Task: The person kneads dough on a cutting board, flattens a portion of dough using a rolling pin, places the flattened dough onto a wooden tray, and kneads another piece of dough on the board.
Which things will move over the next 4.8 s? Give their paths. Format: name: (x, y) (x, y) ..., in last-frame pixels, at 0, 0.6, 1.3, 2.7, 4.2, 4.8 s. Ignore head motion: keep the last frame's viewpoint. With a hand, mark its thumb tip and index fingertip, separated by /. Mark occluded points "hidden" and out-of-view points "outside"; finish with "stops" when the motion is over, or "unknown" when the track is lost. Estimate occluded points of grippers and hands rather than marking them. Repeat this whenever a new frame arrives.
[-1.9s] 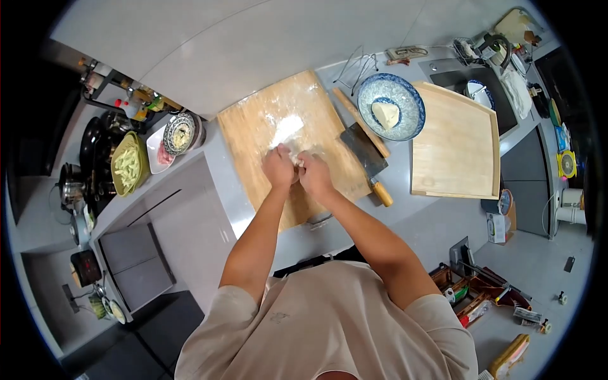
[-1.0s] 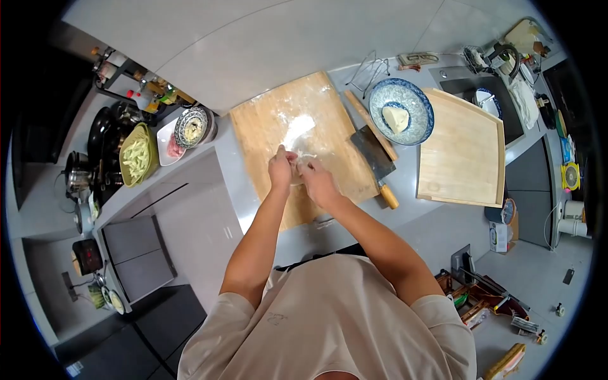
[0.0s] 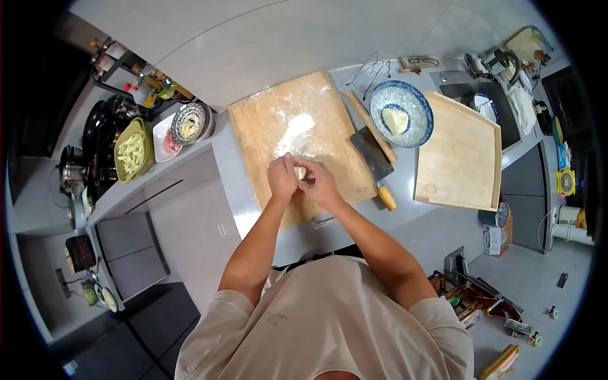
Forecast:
round white dough piece: (300, 173) (300, 158) (298, 157) (280, 178) (299, 169) (300, 166)
left hand: (288, 154)/(294, 163) (285, 140)/(298, 153) (283, 133)/(287, 138) (263, 173)/(268, 169) (264, 180)/(260, 169) (262, 183)/(259, 167)
right hand: (302, 181)/(301, 163) (303, 172)/(301, 164) (303, 162)/(306, 159) (309, 175)/(303, 159) (277, 180)/(276, 148) (289, 182)/(286, 154)

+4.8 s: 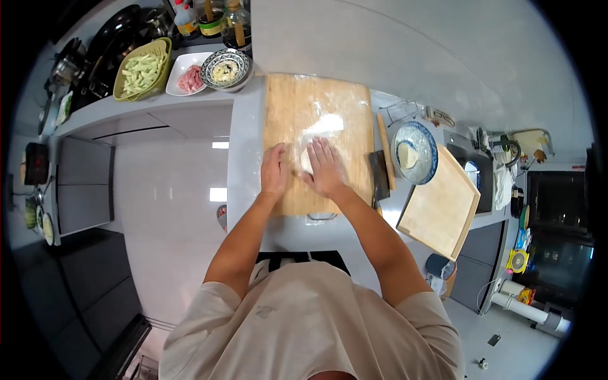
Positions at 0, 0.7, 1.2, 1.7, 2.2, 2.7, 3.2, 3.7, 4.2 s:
round white dough piece: (310, 160) (311, 155) (313, 156) (313, 156) (313, 156) (313, 156) (313, 156) (308, 163) (302, 174)
wooden rolling pin: (387, 151) (387, 151) (385, 152) (334, 163) (320, 162) (321, 143) (322, 146) (325, 163) (318, 186)
left hand: (278, 161)/(283, 145) (333, 178)/(344, 161) (369, 195)/(379, 181) (299, 172)/(298, 155) (300, 143)/(290, 124) (307, 115)/(294, 96) (310, 119)/(298, 100) (309, 146)/(304, 141) (297, 172)/(290, 151)
right hand: (305, 171)/(312, 144) (370, 176)/(374, 169) (388, 181)/(393, 179) (364, 193)/(368, 181) (349, 164)/(362, 152) (346, 129)/(363, 116) (345, 131)/(363, 120) (345, 170)/(346, 160) (339, 195)/(352, 181)

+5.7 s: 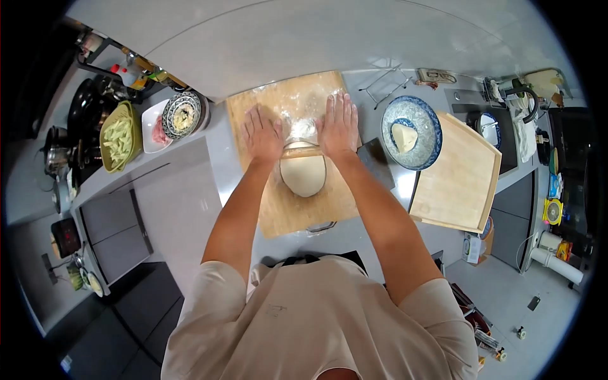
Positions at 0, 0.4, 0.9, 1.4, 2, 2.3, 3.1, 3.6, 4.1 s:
round white dough piece: (303, 170) (306, 169) (302, 175) (302, 175) (302, 175) (302, 175) (302, 179) stops
wooden rolling pin: (302, 152) (309, 174) (304, 199) (304, 164) (301, 197) (300, 170) (308, 190) (303, 195) (293, 155)
left hand: (278, 123)/(260, 110) (291, 163)/(283, 157) (277, 193)/(263, 175) (277, 140)/(260, 124) (278, 207)/(265, 184) (277, 156)/(259, 139) (282, 181)/(274, 182) (275, 194)/(256, 179) (264, 123)/(245, 110)
right hand: (317, 121)/(333, 98) (325, 182)/(329, 165) (326, 204)/(334, 184) (325, 138)/(338, 116) (321, 212)/(332, 186) (318, 155)/(332, 132) (333, 195)/(332, 183) (323, 190)/(332, 167) (311, 118)/(325, 96)

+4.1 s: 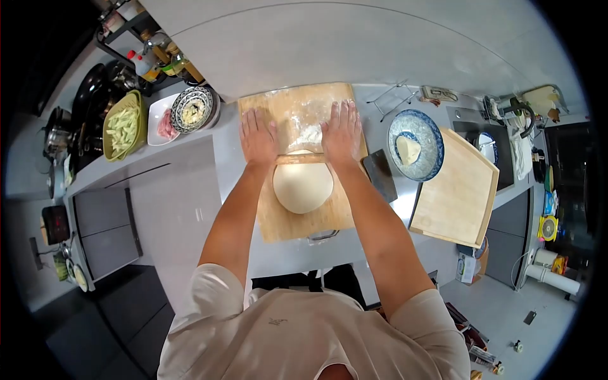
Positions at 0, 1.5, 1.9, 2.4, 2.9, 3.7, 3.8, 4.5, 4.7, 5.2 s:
wooden rolling pin: (301, 159) (307, 183) (311, 212) (297, 230) (311, 194) (309, 203) (308, 199) (308, 189) (307, 186) (305, 159)
left hand: (275, 125)/(257, 111) (283, 188)/(287, 175) (282, 219)/(285, 207) (273, 236)/(276, 225) (285, 184)/(287, 173) (281, 199)/(268, 180) (281, 192)/(268, 172) (280, 183)/(267, 163) (281, 181)/(267, 161) (280, 135)/(271, 121)
right hand: (322, 124)/(337, 103) (328, 181)/(328, 174) (313, 137)/(312, 130) (313, 202)/(307, 176) (338, 207)/(336, 192) (331, 205)/(339, 183) (332, 197)/(343, 175) (328, 194)/(340, 169) (327, 188)/(342, 164) (322, 141)/(335, 117)

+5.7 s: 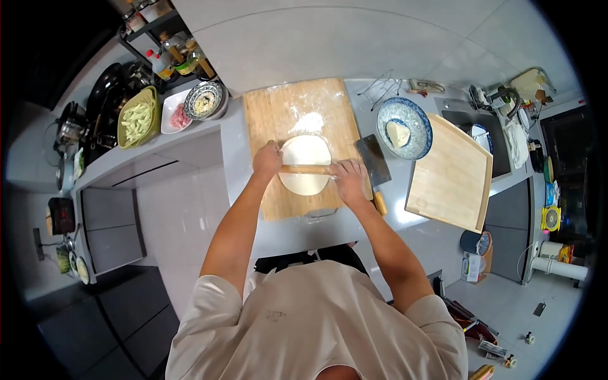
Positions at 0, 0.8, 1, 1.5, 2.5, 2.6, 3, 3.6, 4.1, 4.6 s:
wooden rolling pin: (311, 169) (308, 164) (305, 148) (306, 181) (311, 162) (313, 169) (306, 193) (305, 163) (306, 196) (300, 149)
left hand: (282, 154)/(275, 152) (281, 146)/(265, 131) (278, 123)/(262, 110) (281, 187)/(269, 168) (289, 146)/(280, 143) (286, 151)/(277, 153) (269, 182)/(262, 181) (276, 135)/(261, 122) (281, 200)/(268, 182) (272, 134)/(256, 122)
right hand: (335, 177)/(332, 166) (329, 147)/(339, 128) (325, 123)/(335, 103) (331, 188)/(332, 169) (330, 171)/(331, 157) (336, 177)/(336, 164) (337, 200)/(336, 189) (327, 137)/(337, 117) (333, 201)/(336, 183) (321, 127)/(333, 108)

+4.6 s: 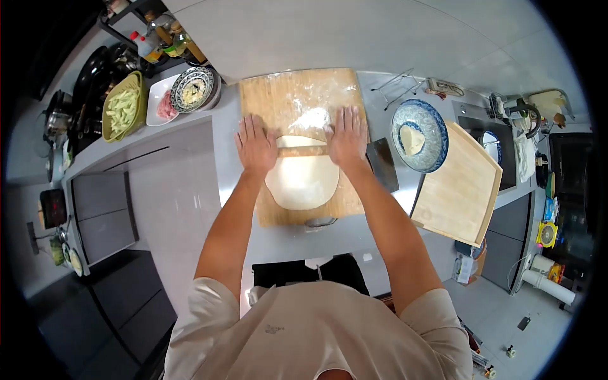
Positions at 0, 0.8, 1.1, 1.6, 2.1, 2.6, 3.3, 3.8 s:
wooden rolling pin: (302, 151) (302, 144) (302, 147) (308, 190) (304, 205) (300, 167) (295, 175) (294, 164)
left hand: (270, 132)/(252, 116) (273, 121)/(260, 105) (276, 126)/(272, 112) (275, 147)/(268, 144) (269, 196)/(254, 176) (270, 131)/(252, 116) (264, 166)/(250, 149) (264, 153)/(246, 135)
right hand: (328, 127)/(343, 106) (326, 126)/(343, 105) (323, 140)/(335, 117) (335, 195)/(332, 184) (330, 210)/(334, 191) (325, 137)/(338, 113) (322, 171)/(331, 146) (316, 158)/(328, 131)

